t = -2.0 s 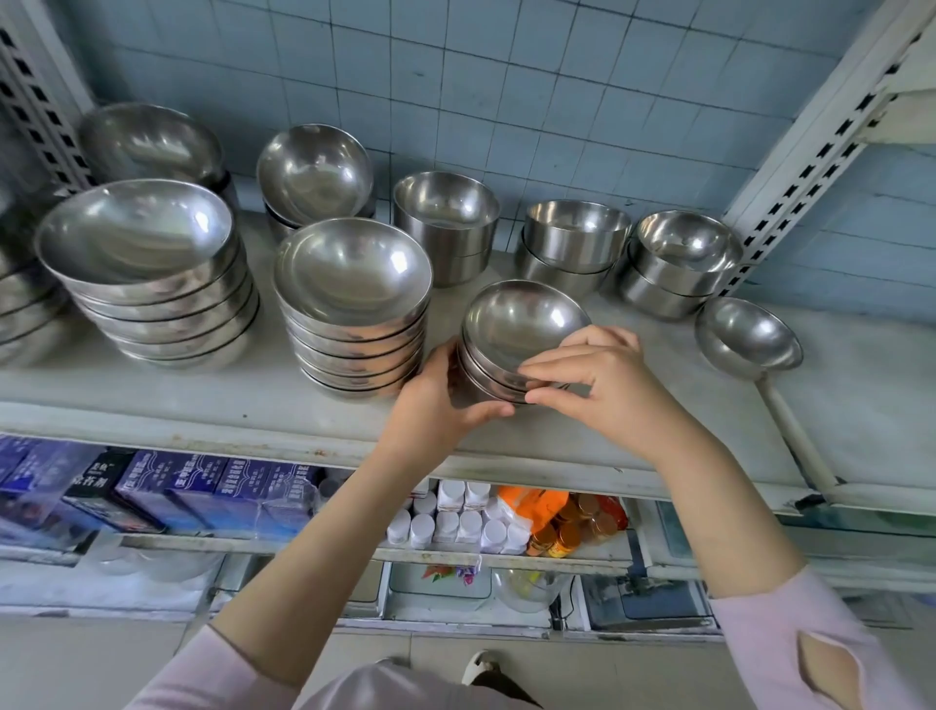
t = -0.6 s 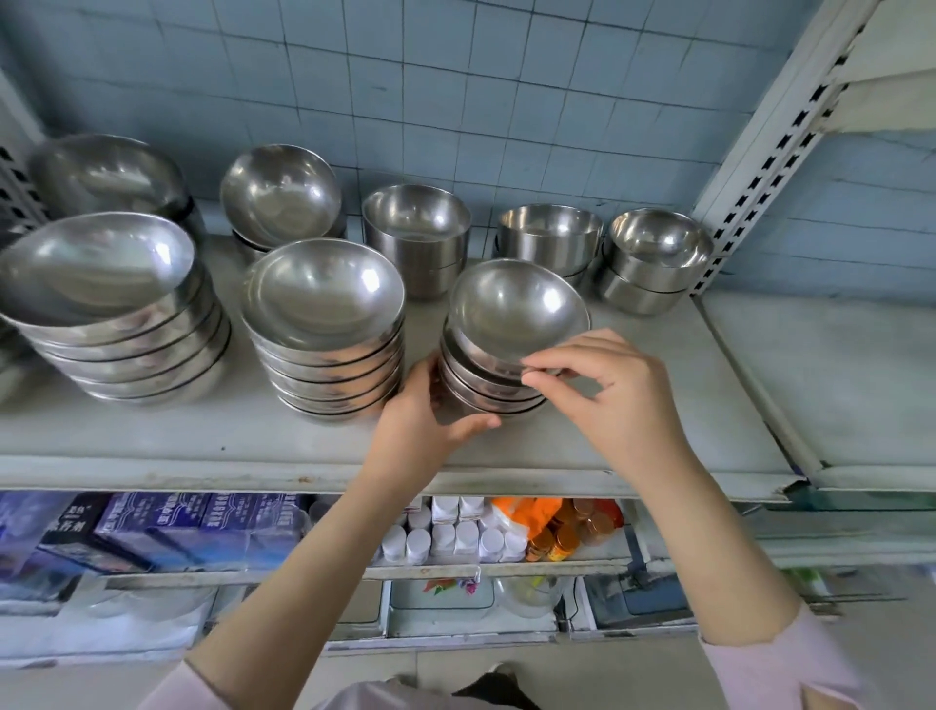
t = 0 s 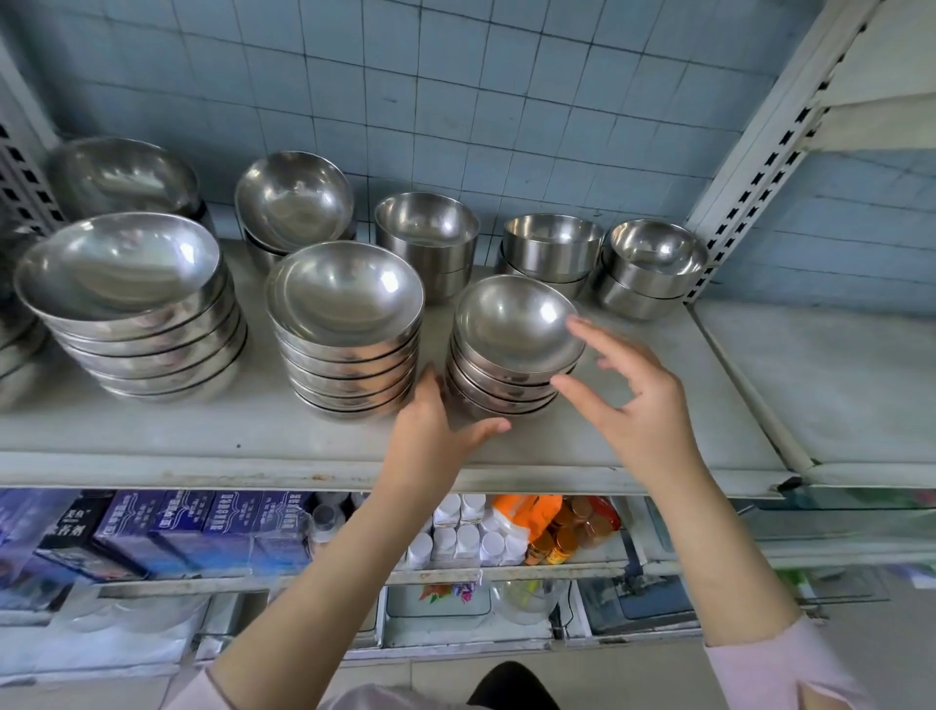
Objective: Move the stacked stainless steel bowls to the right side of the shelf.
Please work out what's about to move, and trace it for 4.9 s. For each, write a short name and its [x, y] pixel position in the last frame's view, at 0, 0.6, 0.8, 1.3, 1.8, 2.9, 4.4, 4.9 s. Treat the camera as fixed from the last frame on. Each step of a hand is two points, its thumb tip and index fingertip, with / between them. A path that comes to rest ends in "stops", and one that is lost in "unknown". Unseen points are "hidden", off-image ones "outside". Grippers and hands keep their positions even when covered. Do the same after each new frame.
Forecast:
straight-sided steel bowl: [636, 299] [636, 299] [636, 299] [658, 322] [733, 402] [720, 417] [701, 387] [701, 380]
straight-sided steel bowl: [654, 258] [654, 258] [654, 258] [674, 281] [757, 355] [742, 398] [724, 369] [723, 362]
straight-sided steel bowl: [550, 246] [550, 246] [550, 246] [565, 252] [608, 292] [790, 329] [741, 331] [728, 340]
straight-sided steel bowl: [553, 284] [553, 284] [553, 284] [567, 296] [600, 340] [687, 299] [858, 225] [840, 263]
left hand: [508, 426]/[443, 368] [673, 400]/[618, 342] [637, 321]/[552, 289] [598, 292]/[527, 265] [642, 337]/[558, 292] [814, 367]/[718, 277] [831, 280]/[701, 190] [829, 301]/[703, 222]
right hand: [557, 379]/[567, 325] [694, 329]/[712, 293] [668, 300]/[721, 252] [676, 335]/[689, 276] [739, 427]/[775, 340] [742, 415]/[752, 357] [744, 392]/[729, 342] [713, 383]/[741, 317]

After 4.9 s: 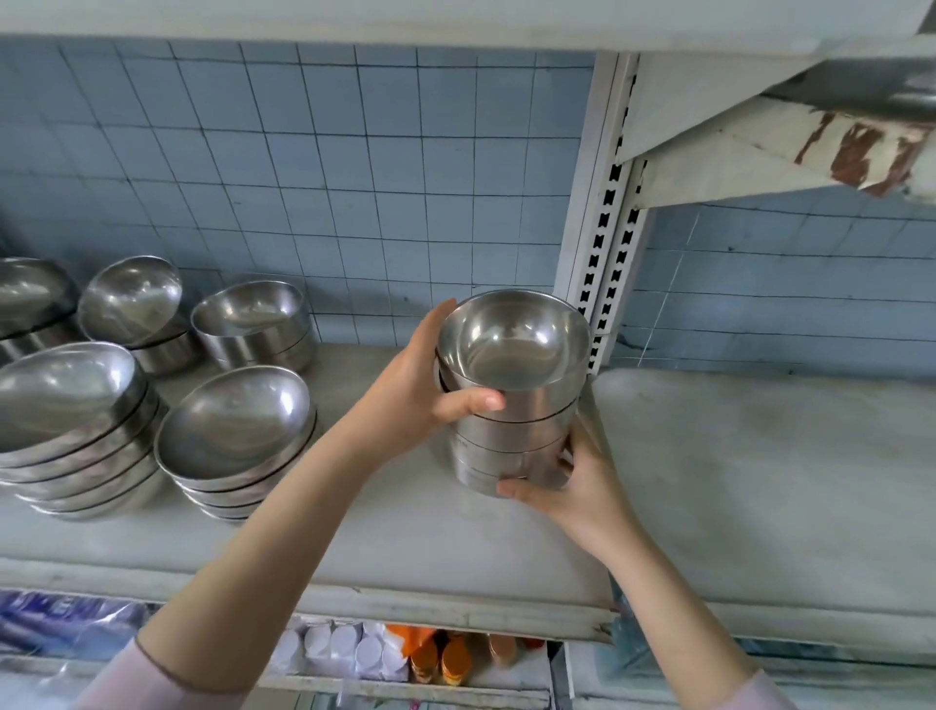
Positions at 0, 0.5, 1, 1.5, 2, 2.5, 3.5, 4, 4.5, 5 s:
straight-sided steel bowl: [500, 479] [448, 450] [417, 442] [411, 429] [412, 428] [410, 430] [422, 424] [464, 386] stops
straight-sided steel bowl: [506, 460] [448, 429] [416, 420] [405, 409] [407, 410] [404, 410] [420, 405] [464, 366] [466, 356] [466, 356]
straight-sided steel bowl: [510, 433] [448, 402] [415, 393] [401, 385] [401, 386] [399, 386] [419, 383] [465, 342] [464, 330] [464, 330]
straight-sided steel bowl: [513, 353] [445, 330] [422, 323] [419, 319] [425, 321] [422, 320] [426, 357] [467, 318] [464, 300] [464, 300]
straight-sided steel bowl: [249, 316] [249, 316] [249, 316] [249, 316] [257, 317] [256, 228] [429, 281] [468, 253] [462, 244] [462, 244]
straight-sided steel bowl: [130, 300] [130, 300] [130, 300] [130, 300] [130, 300] [130, 300] [130, 300] [130, 300] [130, 300] [111, 295]
left hand: [521, 398]/[461, 300] [426, 350]/[401, 236] [402, 354]/[420, 288] [276, 325]/[272, 241] [281, 350]/[289, 277] [277, 252]/[295, 161] [436, 326]/[474, 216] [410, 280]/[402, 200] [290, 312]/[288, 252] [135, 304]/[137, 240]
right hand: [494, 486]/[535, 404] [427, 453]/[476, 397] [386, 442]/[454, 396] [371, 430]/[465, 383] [373, 430]/[463, 381] [368, 431]/[456, 380] [391, 427]/[462, 381] [462, 386]/[491, 331] [436, 368]/[446, 370] [271, 302]/[309, 307]

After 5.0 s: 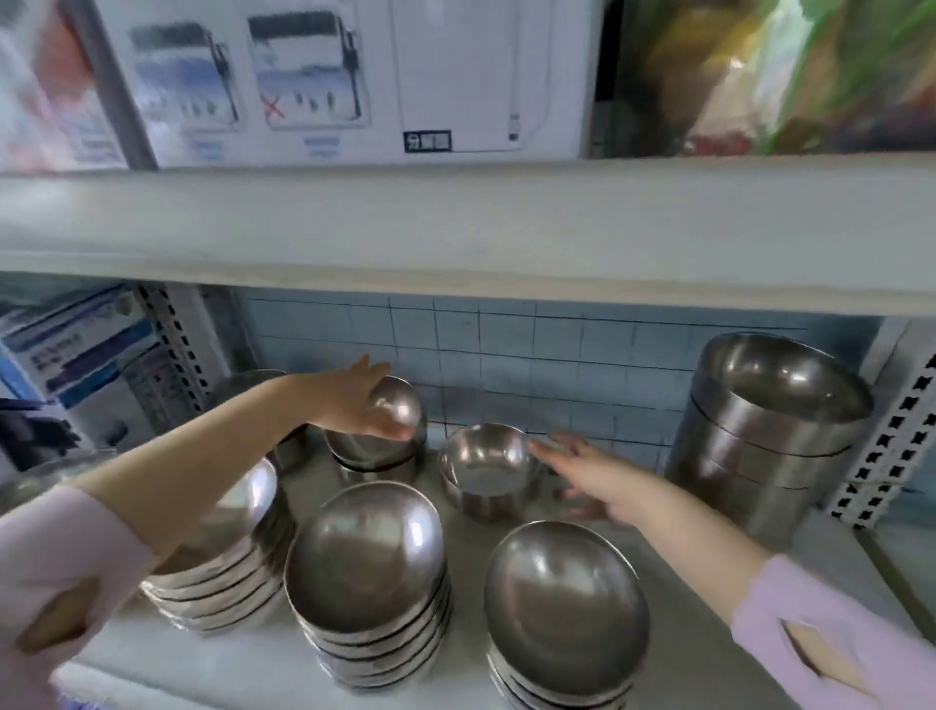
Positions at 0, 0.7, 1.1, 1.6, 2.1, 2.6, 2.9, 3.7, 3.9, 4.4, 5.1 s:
straight-sided steel bowl: [488, 468] [507, 440] [659, 447] [887, 696] outside outside outside stops
straight-sided steel bowl: [376, 420] [378, 390] [498, 371] [800, 538] [885, 639] [888, 667] [869, 698] stops
straight-sided steel bowl: [377, 467] [377, 467] [377, 467] [377, 467] [377, 467] [377, 467] [377, 467] [377, 467] [377, 467] [377, 447] [552, 406]
straight-sided steel bowl: [246, 388] [246, 388] [246, 388] [246, 388] [246, 388] [246, 388] [246, 388] [246, 388] [268, 408] [274, 406] [363, 385]
left hand: [419, 439]/[391, 362] [410, 424]/[397, 347] [556, 402]/[533, 312] outside/[823, 429] outside/[912, 543] outside outside/[889, 526] [293, 418]/[284, 370] [278, 428]/[274, 365] [271, 431]/[273, 385] [354, 440]/[358, 315]
right hand: [527, 434]/[540, 432] [542, 425]/[533, 431] [734, 433]/[705, 437] outside outside outside outside [422, 415]/[436, 424] [401, 422]/[428, 434] [409, 437]/[413, 431] [629, 406]/[614, 439]

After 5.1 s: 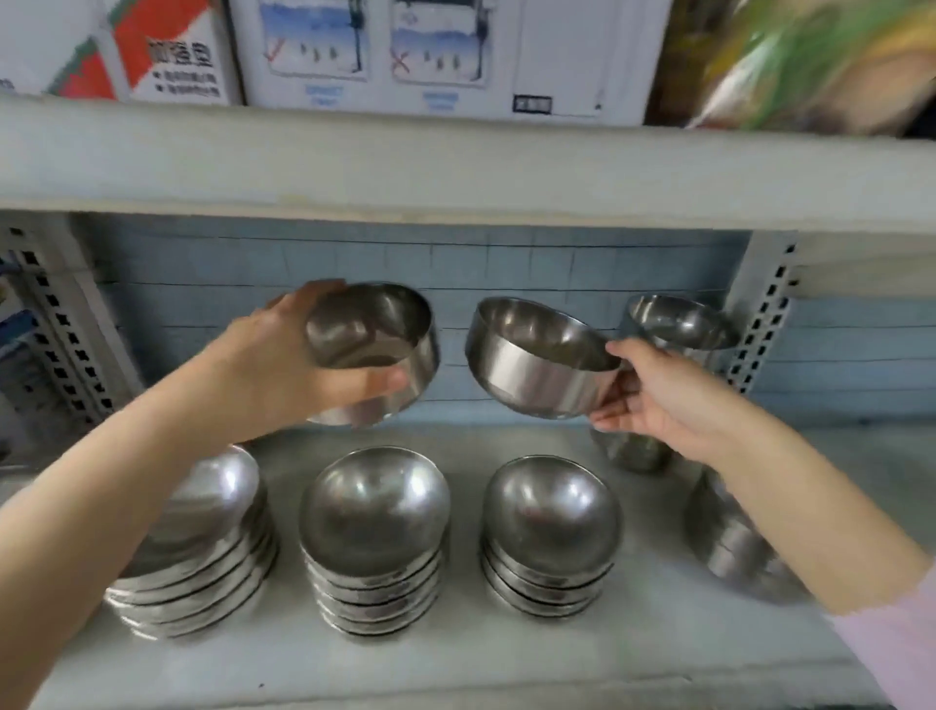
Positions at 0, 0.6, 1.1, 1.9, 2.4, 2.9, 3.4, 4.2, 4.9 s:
straight-sided steel bowl: [541, 356] [776, 472] [806, 492] [788, 526] stops
straight-sided steel bowl: [371, 351] [653, 413] [694, 423] [840, 466] [833, 482] stops
straight-sided steel bowl: [212, 438] [212, 438] [212, 438] [212, 438] [212, 438] [212, 438] [212, 438] [204, 420] [336, 345]
left hand: [412, 386]/[360, 285] [779, 472]/[648, 338] [831, 497]/[675, 347] [906, 523]/[818, 392] [908, 494]/[796, 374] [470, 371]/[424, 319] [130, 371]/[122, 348] [190, 387]/[182, 405] [274, 394]/[281, 316]
right hand: [599, 351]/[590, 379] [857, 456]/[827, 435] [875, 474]/[830, 434] [818, 586]/[804, 493] [906, 535]/[884, 452] [614, 386]/[594, 356] [237, 385]/[264, 381] [218, 411]/[243, 426] [408, 386]/[409, 331]

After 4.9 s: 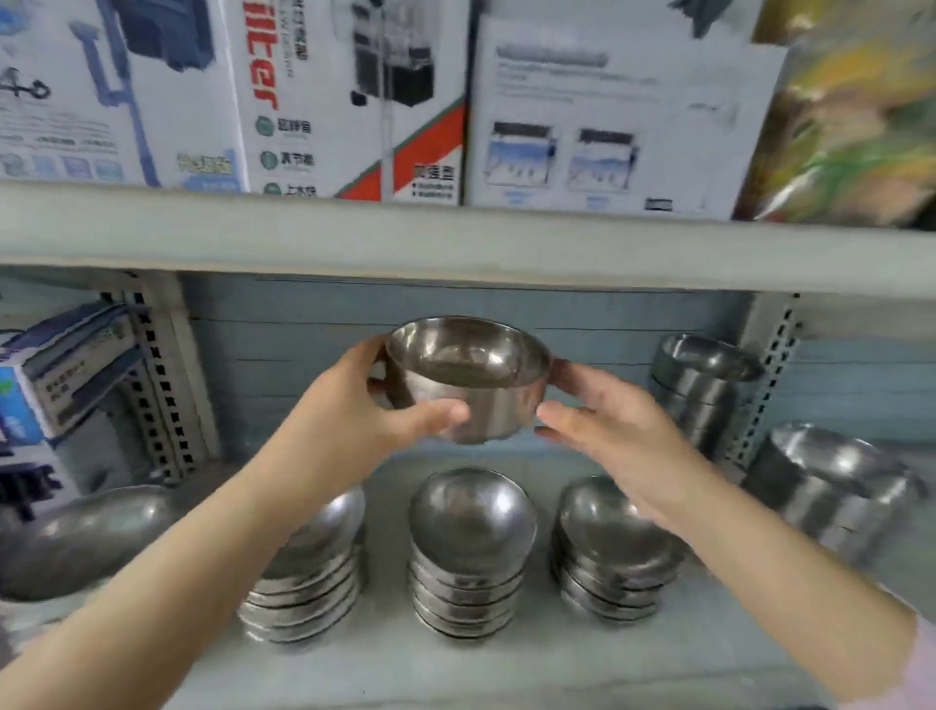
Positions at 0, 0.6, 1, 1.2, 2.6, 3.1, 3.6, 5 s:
straight-sided steel bowl: [818, 591] [818, 591] [818, 591] [818, 591] [852, 595] outside outside [851, 478]
straight-sided steel bowl: [826, 568] [826, 568] [826, 568] [826, 568] [863, 573] outside outside [859, 458]
straight-sided steel bowl: [812, 515] [812, 515] [812, 515] [812, 515] [871, 551] outside outside [869, 435]
straight-sided steel bowl: [838, 471] [838, 471] [838, 471] [838, 471] [897, 522] outside outside [878, 410]
straight-sided steel bowl: [467, 376] [931, 454] [910, 449] [888, 454] [902, 451] outside outside [888, 373]
left hand: [466, 414]/[432, 353] outside/[882, 423] [930, 474]/[879, 404] [921, 488]/[823, 405] [879, 573]/[800, 485] outside/[909, 460] outside/[900, 459] [734, 485]/[644, 453]
right hand: [532, 411]/[525, 365] outside [902, 561]/[881, 481] [889, 560]/[885, 485] outside/[910, 455] outside outside [835, 436]/[820, 419]

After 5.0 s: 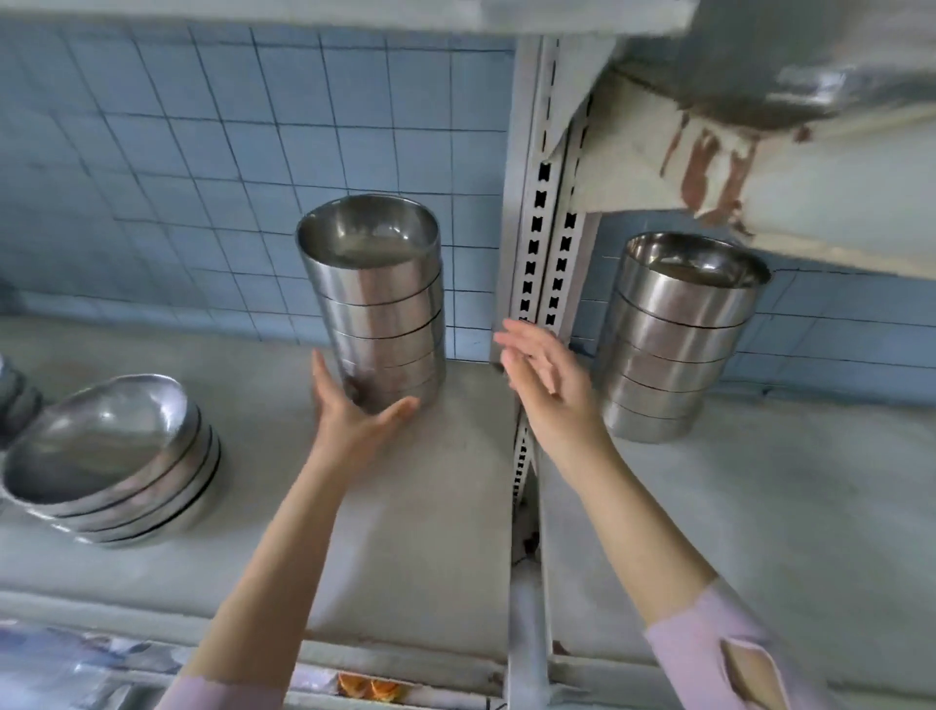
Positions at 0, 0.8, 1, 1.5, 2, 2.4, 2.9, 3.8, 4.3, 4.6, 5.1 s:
straight-sided steel bowl: [395, 395] [358, 510] [362, 550] outside [832, 646] [827, 578] [831, 585] [825, 457] [824, 431] [819, 432] [830, 433]
straight-sided steel bowl: [389, 375] [350, 490] [356, 525] outside [858, 627] [842, 564] [847, 561] [831, 431] [827, 409] [821, 409] [829, 408]
straight-sided steel bowl: [385, 348] [344, 459] [353, 491] outside [888, 597] [862, 544] [867, 544] [841, 401] [833, 381] stops
straight-sided steel bowl: [379, 315] [346, 419] [355, 447] [723, 679] [928, 560] [895, 510] [906, 520] [875, 365] [864, 348] [860, 348] [870, 348]
straight-sided steel bowl: [370, 247] [333, 327] [342, 348] [815, 556] outside outside outside [909, 301] [889, 285] stops
left hand: [416, 402]/[319, 350] [338, 525]/[315, 412] [351, 568]/[325, 433] outside/[640, 618] [921, 705]/[812, 529] [898, 633]/[776, 478] [899, 633]/[765, 466] [884, 467]/[775, 388] [872, 436]/[747, 366] [869, 437]/[749, 369] [851, 441]/[729, 366]
right hand: [502, 357]/[499, 330] [357, 384]/[397, 337] [336, 453]/[426, 349] outside outside outside outside outside/[929, 290] [926, 339]/[925, 273] [905, 341]/[908, 268] [923, 371]/[923, 314]

